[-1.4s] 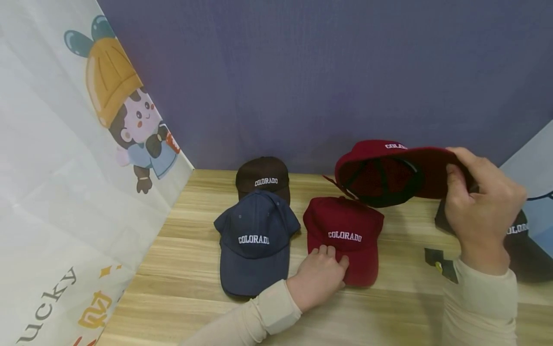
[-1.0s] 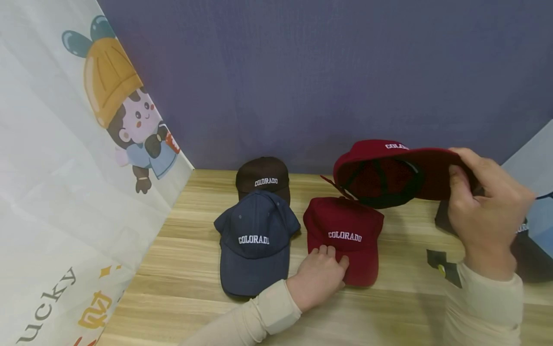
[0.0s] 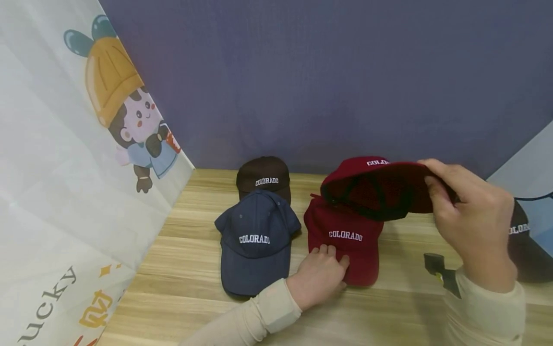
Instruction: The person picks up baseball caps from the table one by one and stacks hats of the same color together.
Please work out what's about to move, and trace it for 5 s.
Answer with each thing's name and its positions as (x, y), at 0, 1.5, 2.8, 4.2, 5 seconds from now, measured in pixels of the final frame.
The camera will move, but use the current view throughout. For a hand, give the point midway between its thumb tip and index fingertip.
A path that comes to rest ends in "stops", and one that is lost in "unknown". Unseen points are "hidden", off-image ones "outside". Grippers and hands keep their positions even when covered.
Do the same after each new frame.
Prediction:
red baseball cap: (377, 187) (346, 207) (341, 216) (341, 222) (339, 230)
left hand: (348, 275) (347, 275) (347, 291) (336, 259) (336, 264)
right hand: (435, 166) (377, 217) (364, 243) (356, 261) (348, 216)

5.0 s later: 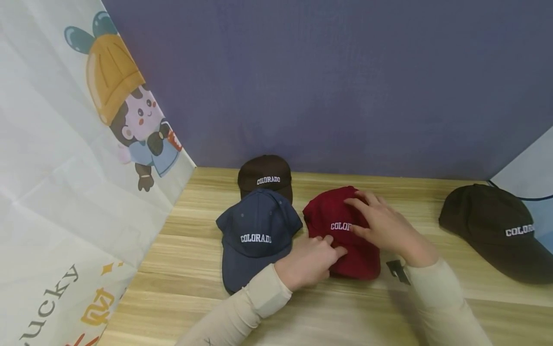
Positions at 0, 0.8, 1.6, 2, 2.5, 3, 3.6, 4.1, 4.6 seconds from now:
red baseball cap: (341, 230) (340, 232) (334, 233) (332, 234) (331, 235) (332, 235) stops
dark brown baseball cap: (499, 232) (499, 232) (499, 232) (499, 232) (499, 232) (499, 232) (499, 232) (499, 232) (475, 231)
right hand: (351, 215) (348, 220) (341, 221) (340, 222) (339, 223) (346, 222) (400, 206) (489, 220) unknown

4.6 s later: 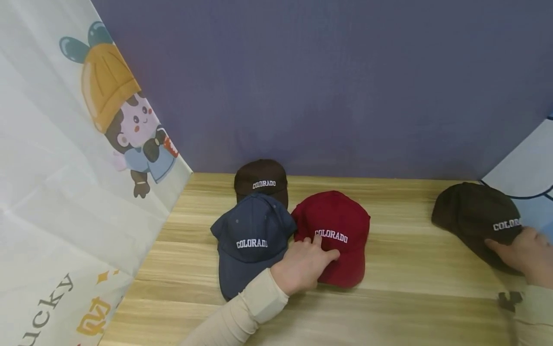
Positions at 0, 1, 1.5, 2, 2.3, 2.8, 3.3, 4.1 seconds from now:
dark brown baseball cap: (468, 229) (436, 230) (419, 236) (416, 240) (418, 246) stops
left hand: (328, 270) (328, 269) (329, 269) (329, 269) (331, 271) (292, 217) (241, 175) unknown

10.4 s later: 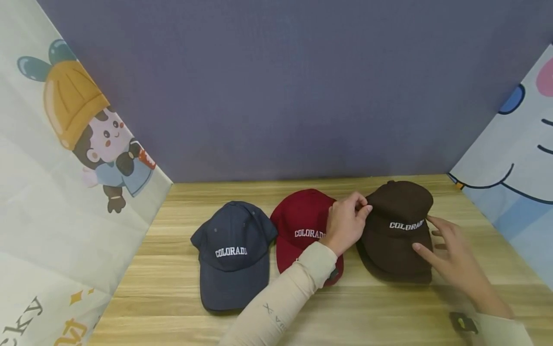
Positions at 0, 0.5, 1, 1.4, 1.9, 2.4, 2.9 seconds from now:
left hand: (374, 206) (377, 200) (407, 221) (410, 226) (408, 231) unknown
right hand: (427, 232) (420, 237) (419, 240) (416, 243) (413, 248) (413, 249) unknown

